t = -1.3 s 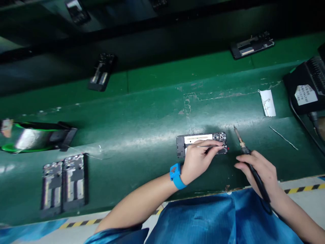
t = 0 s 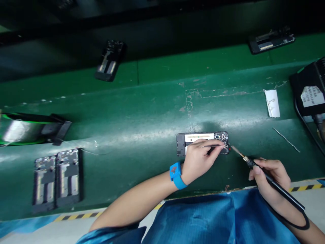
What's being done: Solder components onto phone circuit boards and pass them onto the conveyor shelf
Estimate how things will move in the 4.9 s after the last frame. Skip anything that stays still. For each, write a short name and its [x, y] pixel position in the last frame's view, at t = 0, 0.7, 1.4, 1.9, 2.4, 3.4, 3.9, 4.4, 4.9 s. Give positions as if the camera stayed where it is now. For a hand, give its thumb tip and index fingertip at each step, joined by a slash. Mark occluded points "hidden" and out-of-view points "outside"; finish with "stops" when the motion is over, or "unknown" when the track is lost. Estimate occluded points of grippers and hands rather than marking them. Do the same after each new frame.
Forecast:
black soldering iron: [264, 175] [265, 173] [270, 159] [269, 152] [268, 147] [249, 161] [233, 168] [236, 162] [236, 163]
metal tweezers: [212, 146] [212, 145] [201, 150] hidden hidden [186, 167] [201, 177] [205, 150] [204, 150]
black phone frame with circuit board: [203, 144] [203, 144] [208, 147] [207, 59] [224, 26] stops
black phone frame with circuit board: [110, 60] [110, 60] [110, 60] [110, 60] [125, 47] [201, 148] [195, 147] stops
left hand: [220, 146]/[219, 152] [221, 146]/[221, 149] [201, 155]/[195, 148] [202, 84]/[193, 70] [144, 59]/[120, 54] [187, 165]/[185, 165] [205, 178]/[211, 175] [214, 152]/[216, 150] [213, 150]/[214, 149]
right hand: [253, 170]/[256, 165] [254, 166]/[256, 162] [257, 156]/[255, 151] unknown

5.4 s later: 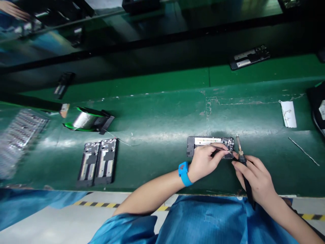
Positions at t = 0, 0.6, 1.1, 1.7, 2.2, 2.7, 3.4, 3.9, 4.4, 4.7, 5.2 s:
black soldering iron: [245, 172] [246, 171] [269, 178] [270, 189] [268, 191] [279, 177] [248, 155] [246, 165] [252, 163] [252, 163] [265, 167]
metal tweezers: [218, 148] [219, 149] [219, 149] [219, 149] [219, 149] [219, 149] [209, 142] [215, 145] stops
left hand: [226, 150]/[227, 151] [227, 152]/[227, 153] [228, 152]/[226, 154] [227, 152]/[225, 154] [227, 152]/[225, 155] [227, 153]/[224, 155] [220, 146]/[220, 144] [223, 149]/[225, 147] [226, 149]/[227, 149] stops
right hand: [238, 168]/[234, 162] [239, 168]/[234, 163] [264, 184]/[262, 160] [259, 180]/[260, 177] [255, 180]/[257, 177] [268, 176]/[272, 164] [239, 152]/[240, 147] [240, 162]/[236, 157] [243, 159]/[242, 156] [243, 161]/[242, 156] [258, 174]/[252, 152]

